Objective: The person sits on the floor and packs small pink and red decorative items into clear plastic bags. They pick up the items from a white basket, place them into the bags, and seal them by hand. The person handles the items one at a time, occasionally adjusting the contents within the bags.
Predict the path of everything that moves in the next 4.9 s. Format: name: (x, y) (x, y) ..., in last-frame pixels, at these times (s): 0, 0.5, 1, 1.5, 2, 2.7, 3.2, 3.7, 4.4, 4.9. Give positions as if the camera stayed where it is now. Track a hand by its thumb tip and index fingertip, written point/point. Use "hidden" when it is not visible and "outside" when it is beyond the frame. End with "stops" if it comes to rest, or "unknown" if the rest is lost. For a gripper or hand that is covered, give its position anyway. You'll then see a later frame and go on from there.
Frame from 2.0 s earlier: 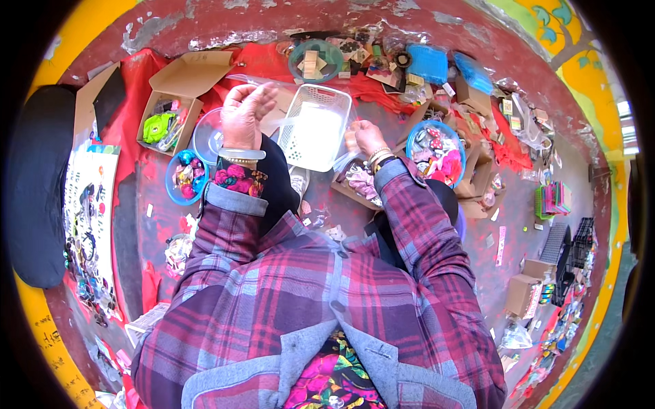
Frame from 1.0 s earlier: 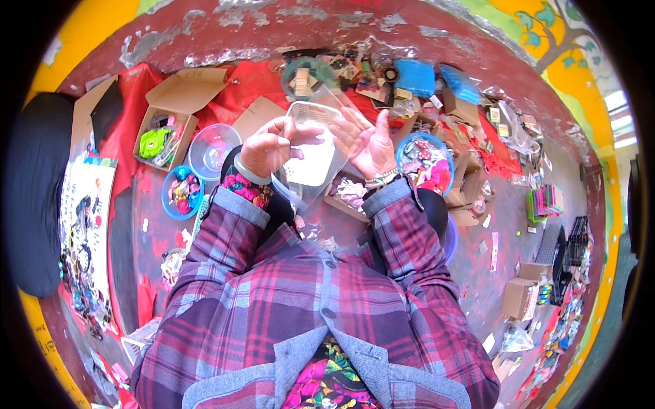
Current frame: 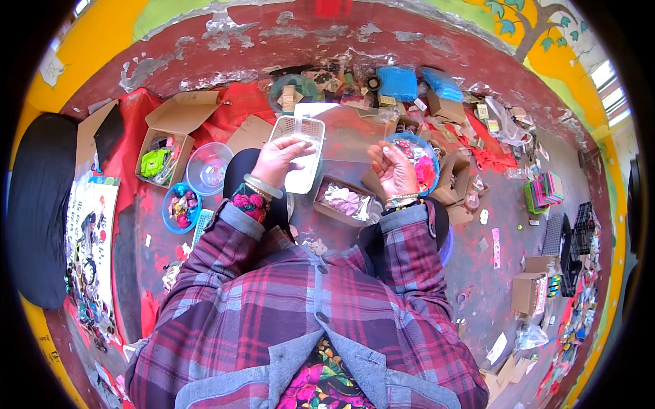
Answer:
clear plastic bag: (343, 133) (318, 135) (303, 134) (309, 123) (332, 170) (316, 196) (323, 199) (320, 194) (325, 189) (337, 187)
left hand: (302, 143)/(307, 142) (279, 136)/(283, 131) (306, 171)/(322, 154) (308, 174)/(321, 166) (308, 167)/(309, 163) (312, 176)/(315, 170) (310, 184)/(314, 176) (299, 188)/(311, 178) (310, 186)/(315, 178) (315, 179)/(317, 176)
right hand: (389, 148)/(383, 144) (369, 159)/(364, 167) (347, 155)/(325, 157) (352, 155)/(340, 156) (357, 156)/(363, 147) (325, 181)/(323, 181) (323, 181)/(322, 183) (323, 183)/(325, 181) (328, 186)/(331, 183) (436, 166)/(433, 162)

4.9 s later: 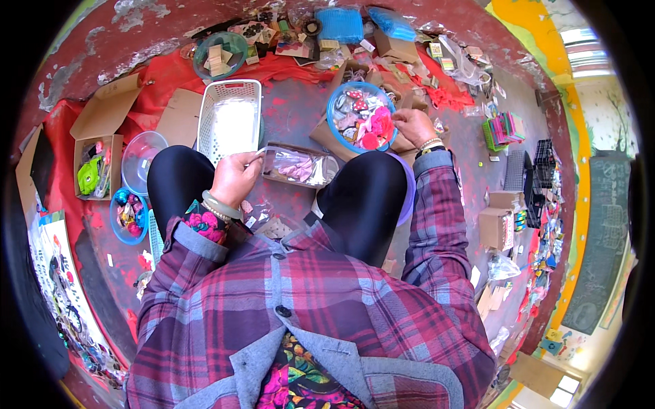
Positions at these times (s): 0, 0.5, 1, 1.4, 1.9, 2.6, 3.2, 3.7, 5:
clear plastic bag: (287, 164) (287, 164) (290, 163) (289, 165) (287, 173) (278, 175) (270, 146) (276, 134) (272, 144)
pink fabric flower: (382, 122) (378, 127) (402, 96) (402, 91) (283, 151) (279, 166) (292, 171) (308, 145) (281, 156)
left hand: (259, 161)/(261, 155) (261, 163)/(262, 160) (262, 163)/(263, 159) (263, 157)/(262, 158) (266, 160)/(264, 159) (270, 164)/(274, 161) (275, 167)/(283, 156) (258, 148)/(258, 144) (263, 148)/(266, 128)
right hand: (397, 121)/(392, 115) (384, 118)/(377, 113) (410, 104)/(409, 99) (419, 94)/(408, 86) (291, 163)/(291, 136) (290, 174)/(285, 159) (296, 177)/(291, 157) (310, 143)/(307, 136) (277, 151)/(278, 145)

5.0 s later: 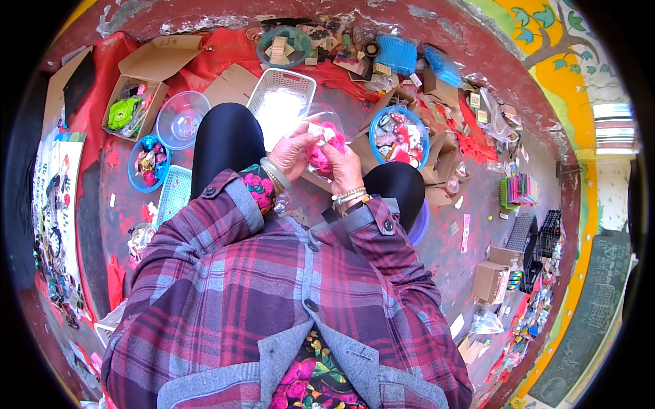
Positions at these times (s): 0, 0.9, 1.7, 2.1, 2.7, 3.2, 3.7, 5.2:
clear plastic bag: (323, 133) (305, 117) (309, 119) (306, 117) (302, 114) (318, 120) (328, 142) (330, 133)
pink fabric flower: (325, 148) (323, 139) (324, 136) (319, 133) (320, 130) (323, 132) (333, 136) (328, 147)
left hand: (319, 132)/(323, 117) (309, 126)/(314, 105) (314, 132)/(317, 109) (310, 132)/(317, 109) (319, 139)/(324, 121) (326, 150)/(333, 138) (333, 196)/(338, 180) (326, 143)/(332, 133)
right hand: (325, 142)/(326, 138) (334, 142)/(332, 137) (333, 145)/(332, 138) (331, 147)/(327, 140) (332, 145)/(329, 138) (334, 145)/(333, 141) (359, 137)/(358, 134) (344, 141)/(338, 137)

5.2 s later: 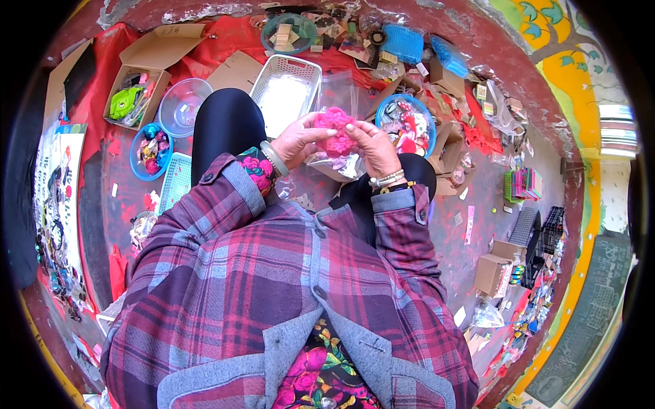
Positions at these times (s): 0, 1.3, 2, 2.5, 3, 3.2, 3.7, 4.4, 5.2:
clear plastic bag: (336, 118) (333, 121) (334, 116) (338, 115) (345, 123) (336, 123) (338, 126) (336, 132) (343, 145)
pink fabric flower: (334, 132) (328, 139) (330, 125) (336, 120) (341, 136) (333, 138) (334, 142) (333, 150) (341, 163)
left hand: (332, 128)/(338, 118) (326, 119)/(330, 118) (327, 120)/(329, 115) (333, 133)/(337, 125) (336, 140)/(337, 135) (333, 128)/(337, 123) (333, 132)/(330, 120) (334, 123)/(338, 116) (332, 118)/(346, 117)
right hand: (350, 126)/(344, 122) (338, 129)/(334, 125) (340, 131)/(338, 126) (345, 129)/(344, 121) (347, 129)/(347, 124) (338, 135)/(341, 125) (355, 123)/(358, 123) (356, 123)/(348, 115) (378, 131)/(364, 124)

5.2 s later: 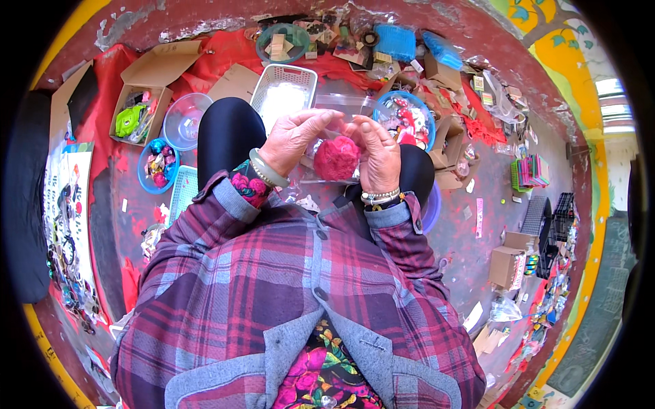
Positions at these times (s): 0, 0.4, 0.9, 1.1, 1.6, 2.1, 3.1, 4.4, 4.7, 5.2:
clear plastic bag: (338, 141) (341, 143) (336, 135) (333, 142) (336, 160) (335, 161) (349, 154) (336, 159) (334, 160) (355, 159)
thin adhesive backing strip: hidden hidden (368, 114) (366, 119) (359, 131) (351, 145) (412, 141) hidden hidden hidden
left hand: (324, 115)/(338, 114) (326, 113)/(343, 121) (323, 116)/(336, 114) (330, 120)/(345, 115) (341, 140)/(353, 126) (341, 141)/(352, 127) (329, 130)/(344, 130) (316, 127)/(330, 127) (315, 127)/(329, 126) (322, 127)/(337, 127)
right hand: (370, 124)/(357, 119) (386, 129)/(365, 130) (397, 121)/(391, 118) (360, 132)/(365, 118) (348, 143)/(349, 129) (351, 137)/(357, 132) (453, 145)/(452, 144) (440, 266)/(442, 263) (444, 270)/(447, 266) (461, 213)/(459, 208)

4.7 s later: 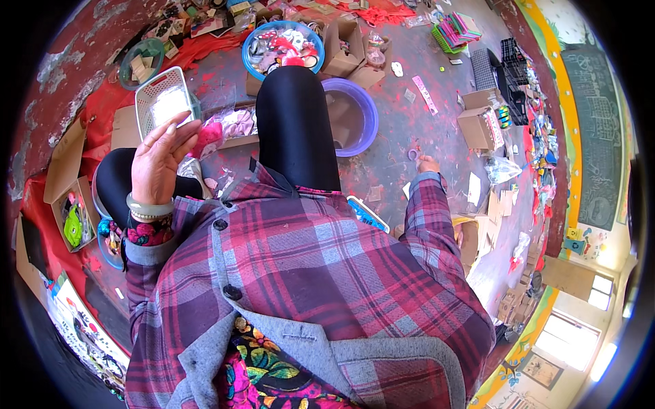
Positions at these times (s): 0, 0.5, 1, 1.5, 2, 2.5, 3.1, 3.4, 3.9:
clear plastic bag: (208, 138) (217, 126) (195, 135) (194, 143) (195, 156) (192, 150) (191, 148) (183, 144) (180, 146)
pink fabric flower: (207, 137) (209, 132) (195, 140) (194, 149) (198, 165) (197, 161) (194, 158) (182, 151) (182, 152)
left hand: (168, 126)/(184, 114) (167, 124)/(185, 110) (152, 137)/(170, 116) (159, 140)/(171, 124) (155, 145)/(168, 123) (142, 147)/(156, 141) (153, 141)/(161, 120) (158, 141)/(163, 116) (152, 147)/(156, 125)
right hand: (421, 164)/(421, 158) (393, 101)/(390, 97) (230, 102)/(222, 97) (229, 105)/(222, 101) (232, 107)/(218, 102) (237, 106)/(223, 111) (234, 90)/(223, 93) (209, 113)/(203, 78) (214, 114)/(211, 112)

